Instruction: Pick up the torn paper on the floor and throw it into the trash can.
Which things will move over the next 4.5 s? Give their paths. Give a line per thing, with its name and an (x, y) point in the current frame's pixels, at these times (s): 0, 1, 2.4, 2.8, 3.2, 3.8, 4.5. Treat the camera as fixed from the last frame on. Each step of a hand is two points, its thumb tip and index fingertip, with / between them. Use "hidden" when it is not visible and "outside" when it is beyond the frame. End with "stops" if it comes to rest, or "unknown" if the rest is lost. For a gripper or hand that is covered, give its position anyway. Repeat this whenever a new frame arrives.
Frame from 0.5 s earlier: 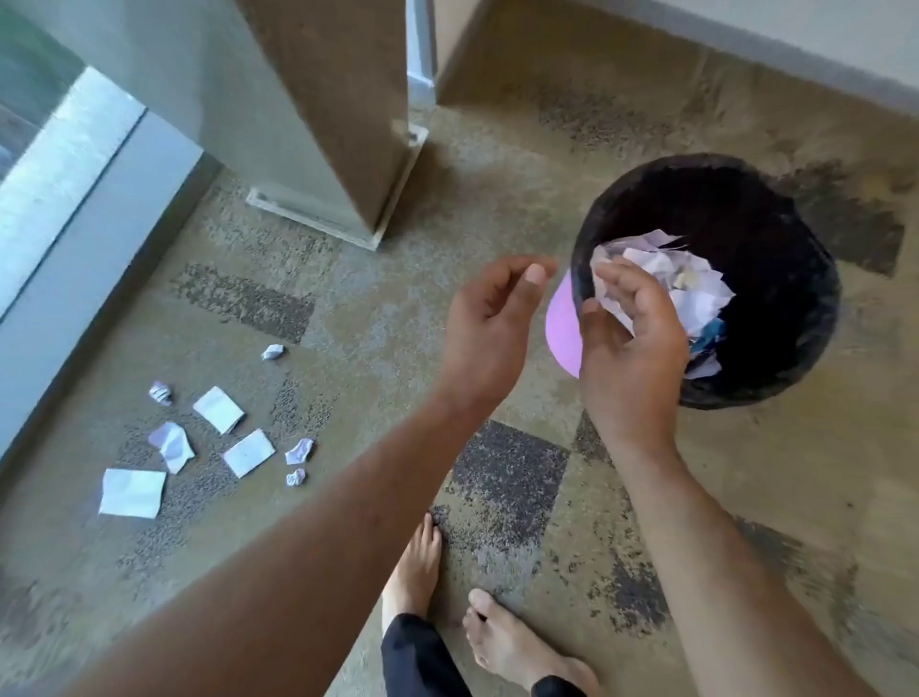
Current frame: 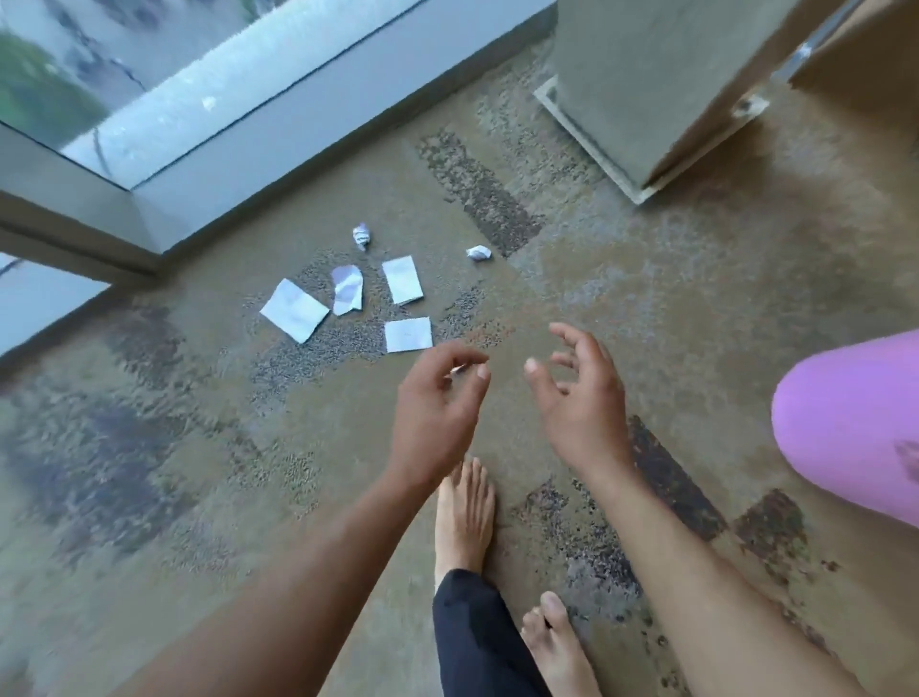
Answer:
bunch of white paper scraps: (294, 310) (307, 307) (372, 349) (408, 358) (421, 366) (402, 392) (398, 368)
folded white paper piece: (402, 279) (402, 279) (412, 296) (426, 322) (441, 329) (450, 344) (494, 341)
crumpled white paper scraps: (346, 289) (346, 289) (395, 327) (407, 342) hidden hidden (424, 375)
left hand: (485, 368)/(487, 361) (333, 306)/(306, 288) (411, 354)/(378, 310) (427, 372)/(402, 302) (437, 384)/(419, 337) (439, 390)/(439, 374) (406, 357)/(402, 355)
right hand: (532, 361)/(549, 325) (419, 330)/(425, 291) (385, 318)/(387, 278) (419, 370)/(423, 318) (440, 375)/(430, 338) (456, 370)/(441, 367) (475, 368)/(474, 355)

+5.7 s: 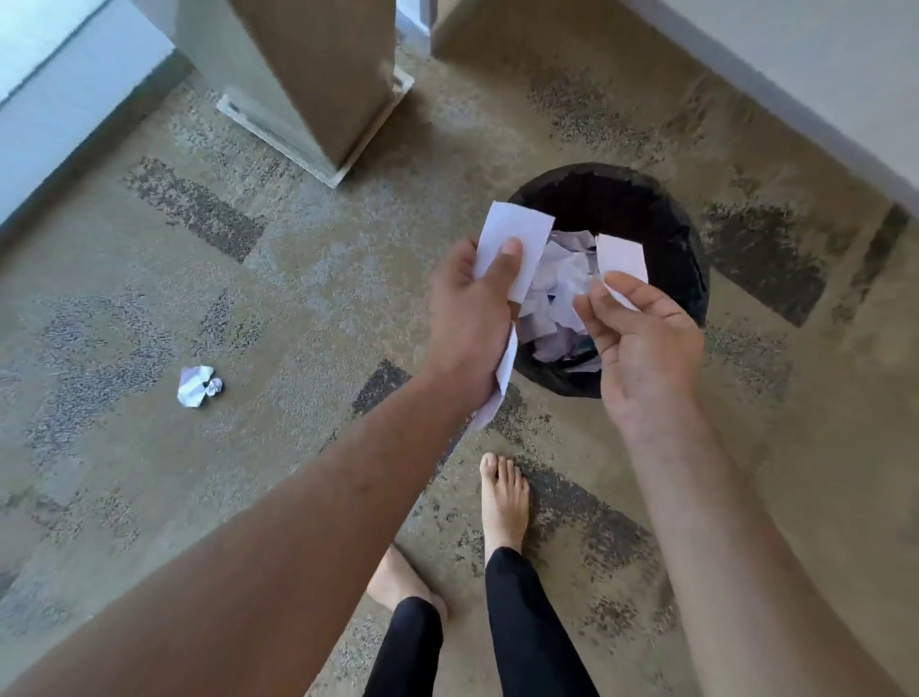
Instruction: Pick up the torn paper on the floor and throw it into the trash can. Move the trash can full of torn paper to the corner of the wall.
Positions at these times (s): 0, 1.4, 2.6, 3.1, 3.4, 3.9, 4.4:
pink trash can with black liner: (603, 277) (603, 277) (603, 277) (603, 277) (603, 277) (525, 302) (568, 270)
bunch of white paper scraps: (511, 266) hidden hidden (558, 270) stops
crumpled white paper scraps: (198, 385) (198, 385) (295, 364) (506, 328) hidden hidden hidden
left hand: (512, 247)/(521, 259) (248, 400)/(220, 379) (319, 359)/(312, 360) (517, 318)/(512, 305) (578, 282)/(576, 271) (500, 283)/(487, 258) (584, 202)/(573, 175)
right hand: (587, 295)/(604, 283) (316, 386)/(319, 358) (324, 353)/(328, 332) (523, 318)/(509, 312) (622, 304)/(613, 293) (681, 336)/(694, 318) (800, 269)/(810, 255)

